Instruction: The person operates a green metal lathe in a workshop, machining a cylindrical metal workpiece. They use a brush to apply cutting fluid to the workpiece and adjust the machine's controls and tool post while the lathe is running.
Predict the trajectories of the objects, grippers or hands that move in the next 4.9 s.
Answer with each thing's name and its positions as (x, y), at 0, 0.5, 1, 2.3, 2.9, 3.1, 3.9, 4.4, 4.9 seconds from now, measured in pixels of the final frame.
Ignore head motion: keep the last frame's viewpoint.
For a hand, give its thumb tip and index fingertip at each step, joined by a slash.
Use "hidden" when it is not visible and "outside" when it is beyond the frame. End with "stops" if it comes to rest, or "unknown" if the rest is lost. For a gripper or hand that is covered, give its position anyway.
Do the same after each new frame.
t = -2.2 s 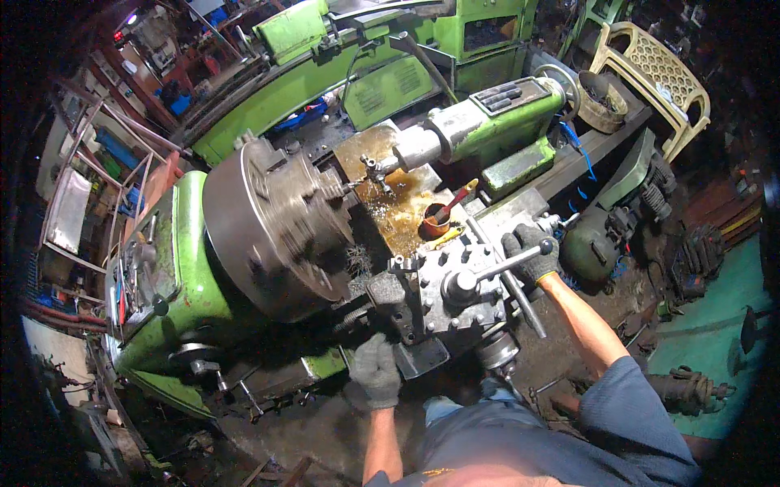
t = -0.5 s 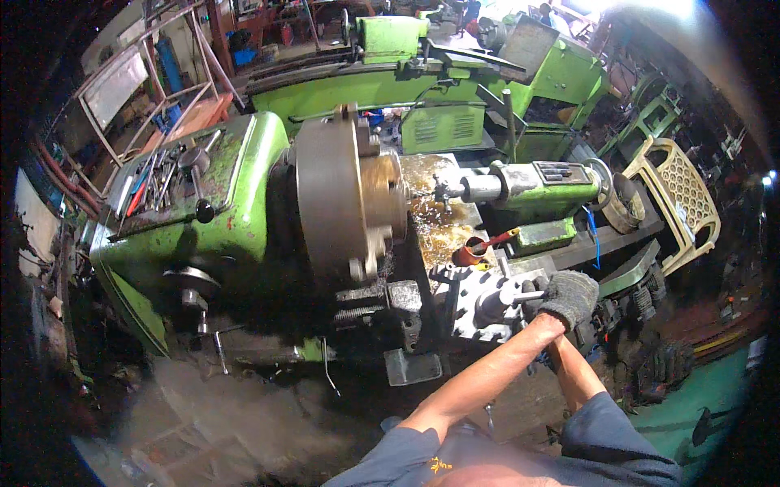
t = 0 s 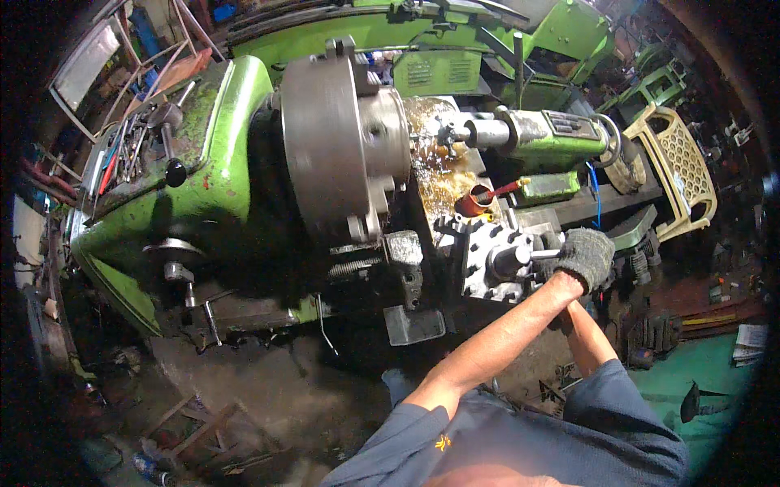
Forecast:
blue air blow gun: (592, 175) (592, 175) (592, 175) (592, 175) (596, 166) (620, 196) (510, 150) (488, 144) (486, 145)
left hand: (601, 257)/(597, 256) (582, 247)/(574, 244) (577, 254)/(570, 253) (548, 263)/(543, 254) (547, 243)/(540, 245) (550, 245)/(545, 250) (558, 226)/(549, 234) (552, 225)/(543, 238) (553, 224)/(541, 238)
right hand: (533, 252)/(537, 255) (535, 231)/(536, 233) (601, 130)/(612, 133) (600, 164)/(607, 156) (581, 174)/(580, 171) (603, 205)/(602, 200) (519, 170)/(510, 158) (499, 164)/(491, 148) (500, 167)/(481, 140)

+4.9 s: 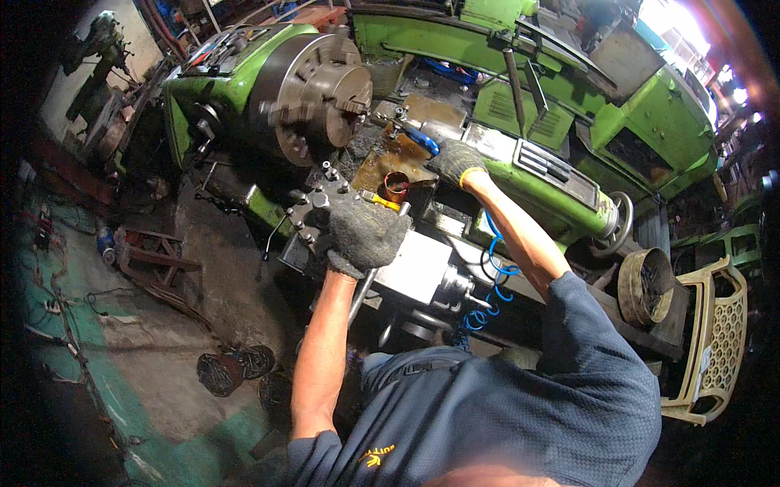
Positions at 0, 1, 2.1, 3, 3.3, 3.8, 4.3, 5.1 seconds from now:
blue air blow gun: (422, 139) (411, 136) (412, 135) (455, 166) (562, 299) (601, 264) (587, 276) (585, 261)
left hand: (406, 220)/(387, 227) (396, 228)/(393, 222) (401, 223)/(392, 223) (393, 224)/(387, 220) (375, 221)/(367, 223) (387, 211)/(378, 214) (391, 222)/(387, 223) (413, 232)/(394, 239)
right hand: (428, 166)/(427, 137) (413, 156)/(423, 143) (413, 154)/(423, 140) (456, 198)/(460, 187) (546, 296)/(553, 286) (595, 268)/(597, 272) (581, 289)/(587, 289) (407, 176)/(413, 175)

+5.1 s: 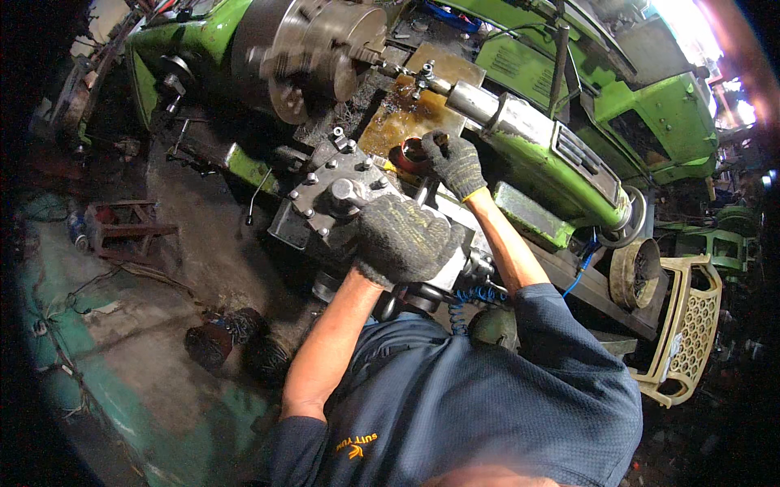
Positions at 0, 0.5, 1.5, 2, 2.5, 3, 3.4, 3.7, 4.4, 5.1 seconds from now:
red-handled brush: (429, 146) (445, 92) (445, 141) (442, 151) stops
thin bent control lever with black knob: (255, 198) (255, 198) (255, 198) (256, 196) (254, 192) (252, 170) stops
green tailstock with handwheel: (561, 162) (561, 162) (561, 162) (561, 162) (561, 162) (557, 175) (541, 177) (548, 189) (565, 195) (545, 181)
left hand: (452, 229)/(430, 236) (450, 240)/(434, 242) (454, 255)/(451, 242) (258, 215)/(247, 215) (254, 214)/(254, 214) (232, 209)/(224, 199) (357, 218)/(342, 182) (350, 220)/(339, 192) (344, 256)/(335, 230) (348, 234)/(345, 205)
right hand: (426, 143)/(430, 141) (452, 90)/(450, 87) (459, 136)/(462, 133) (489, 188)/(498, 173) (524, 291)/(532, 286) (569, 249)/(577, 247) (569, 232)/(567, 238) (569, 243)/(568, 249) (571, 254)/(569, 258) (567, 241)/(565, 245)

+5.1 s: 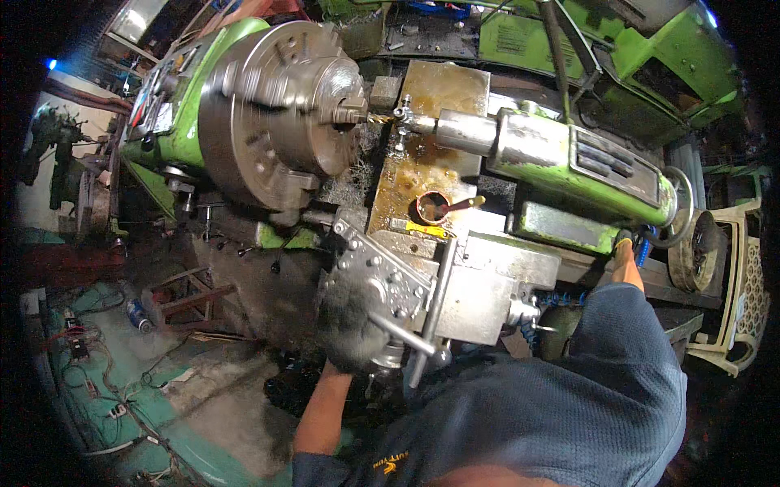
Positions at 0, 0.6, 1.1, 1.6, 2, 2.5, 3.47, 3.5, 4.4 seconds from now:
gear lever with black ball knob: hidden hidden hidden hidden (149, 132) (179, 111) (184, 103) (184, 103) (178, 105)
left hand: (378, 319)/(367, 297) (325, 353)/(310, 340) (363, 409)/(363, 405) (298, 359)/(296, 355) (176, 193)/(170, 182) (184, 98)/(186, 98) (188, 92)/(188, 86) (189, 92)/(190, 85) (184, 94)/(185, 91)
right hand: (620, 230)/(618, 233) (572, 279)/(566, 265) (434, 307)/(434, 294) (449, 303)/(447, 293) (468, 283)/(476, 281) (484, 262)/(503, 278) (479, 284)/(486, 291) (480, 284)/(487, 293) (464, 280)/(474, 301)

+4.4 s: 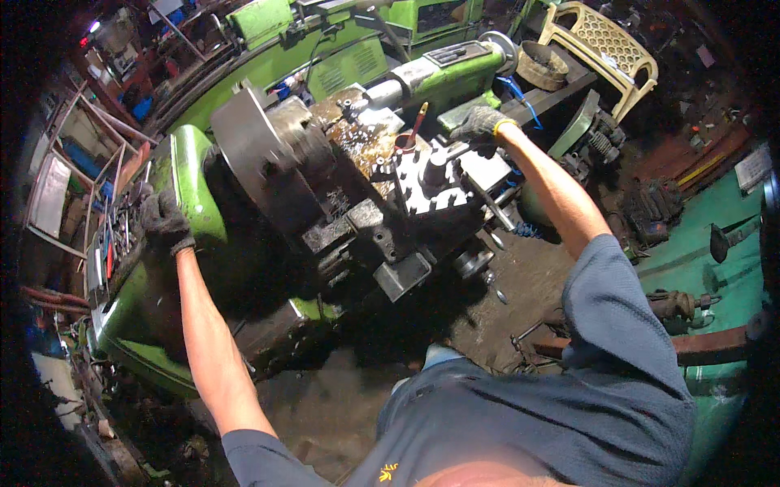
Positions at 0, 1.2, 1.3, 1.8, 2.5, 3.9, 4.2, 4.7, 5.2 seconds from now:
right hand: (458, 139)/(473, 145) (465, 143)/(467, 141) (458, 151)/(456, 142) (463, 141)/(470, 145) (464, 144)/(463, 143) (456, 138)/(468, 146) stops

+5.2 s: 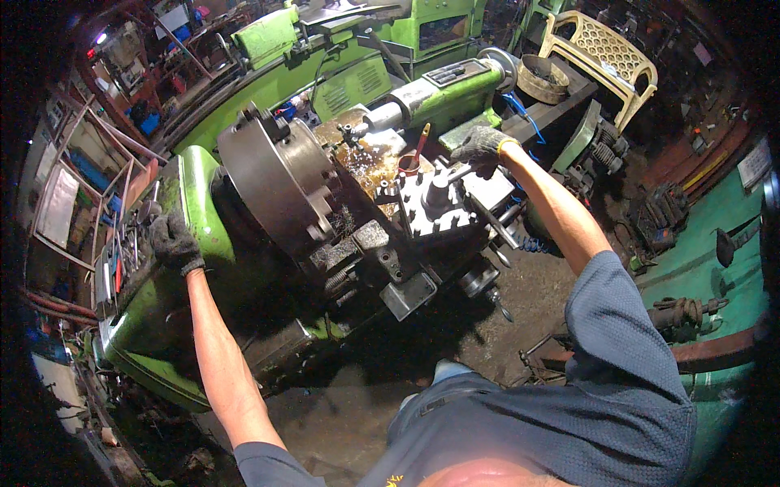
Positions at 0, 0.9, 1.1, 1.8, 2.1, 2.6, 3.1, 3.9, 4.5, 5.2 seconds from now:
left hand: (171, 213)/(166, 216) (170, 214)/(163, 216) (176, 208)/(168, 210) (198, 248)/(167, 245) (319, 345)/(304, 345) (337, 369)/(345, 362) (337, 333)/(342, 338) (331, 332)/(333, 340) stops
right hand: (457, 157)/(471, 163) (465, 162)/(471, 163) (462, 157)/(475, 163) (450, 146)/(451, 146) (477, 126)/(466, 148) (479, 176)/(480, 172) stops

